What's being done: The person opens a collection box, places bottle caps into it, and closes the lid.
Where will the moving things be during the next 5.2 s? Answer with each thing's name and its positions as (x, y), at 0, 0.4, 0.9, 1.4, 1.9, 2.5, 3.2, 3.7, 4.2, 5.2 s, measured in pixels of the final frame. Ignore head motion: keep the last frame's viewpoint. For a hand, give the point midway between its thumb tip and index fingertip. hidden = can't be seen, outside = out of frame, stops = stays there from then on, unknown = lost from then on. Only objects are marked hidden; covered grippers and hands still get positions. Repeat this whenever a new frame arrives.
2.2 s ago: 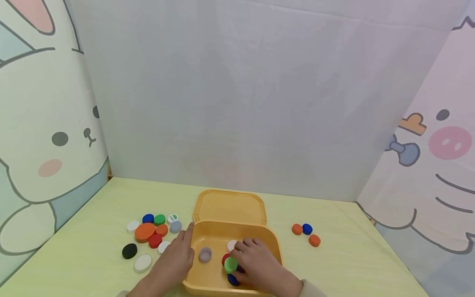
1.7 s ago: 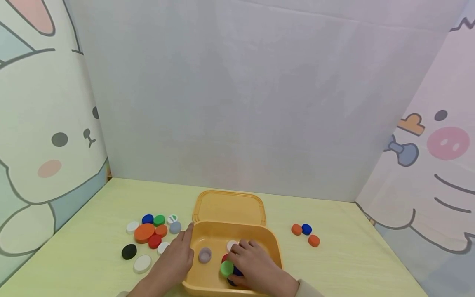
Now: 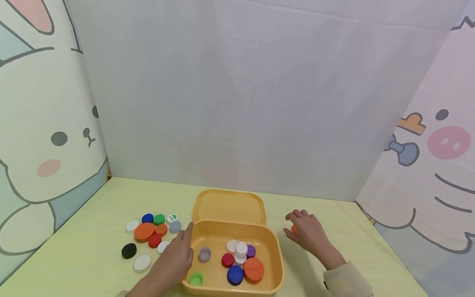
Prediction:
right hand: (288, 229) (297, 230) (300, 231) (301, 233) (300, 233) (292, 230) (274, 233) (295, 245) (308, 256) unknown

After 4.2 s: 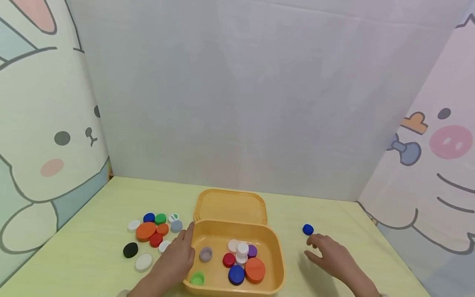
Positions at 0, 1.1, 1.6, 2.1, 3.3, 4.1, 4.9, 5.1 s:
small orange bottle cap: hidden hidden hidden (327, 287) (265, 245) (264, 253) stops

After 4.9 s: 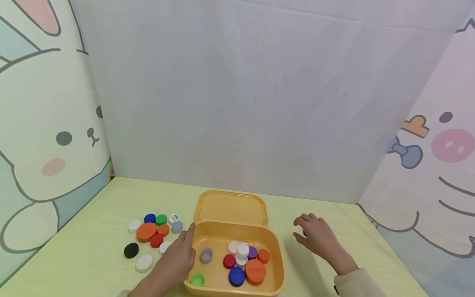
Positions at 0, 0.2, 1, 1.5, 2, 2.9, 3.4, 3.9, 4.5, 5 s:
small blue bottle cap: (305, 233) (305, 233) (305, 233) (308, 231) (306, 229) (275, 225) (249, 248) (242, 260) stops
right hand: (296, 235) (305, 234) (314, 237) (313, 238) (311, 236) (278, 233) (250, 255) (242, 267) (248, 259) (272, 240)

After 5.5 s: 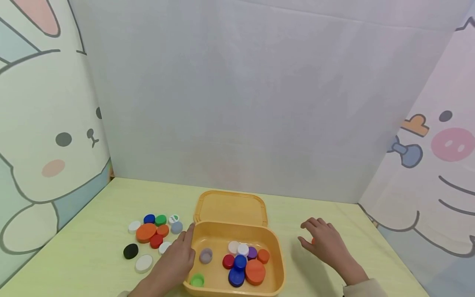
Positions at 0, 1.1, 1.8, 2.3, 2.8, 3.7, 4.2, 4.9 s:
small orange bottle cap: (314, 242) (314, 242) (317, 242) (312, 236) (288, 235) (248, 271) (246, 275) (246, 275)
right hand: (303, 238) (325, 249) (322, 250) (316, 244) (292, 243) (248, 277) (245, 282) (257, 258)

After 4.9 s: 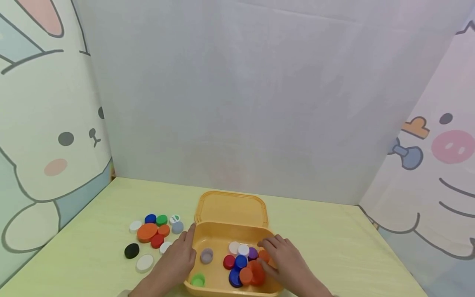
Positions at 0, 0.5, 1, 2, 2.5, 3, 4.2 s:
large white bottle cap: (145, 263) (145, 263) (145, 263) (145, 263) (146, 263) (145, 262) (206, 245)
left hand: (193, 241) (192, 239) (178, 231) (149, 264) (144, 270) (144, 269) (208, 251)
right hand: (258, 258) (273, 240) stops

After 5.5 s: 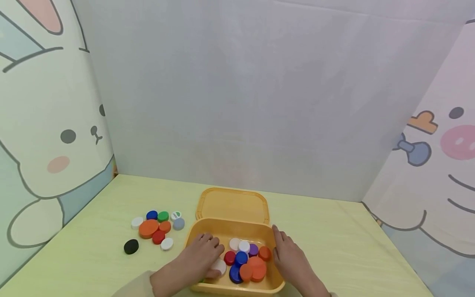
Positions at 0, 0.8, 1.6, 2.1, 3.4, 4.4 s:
small white bottle cap: (167, 243) (167, 243) (167, 243) (168, 243) (171, 235) (210, 231)
left hand: (221, 270) (193, 239) (166, 249) (163, 249) (168, 238) (209, 236)

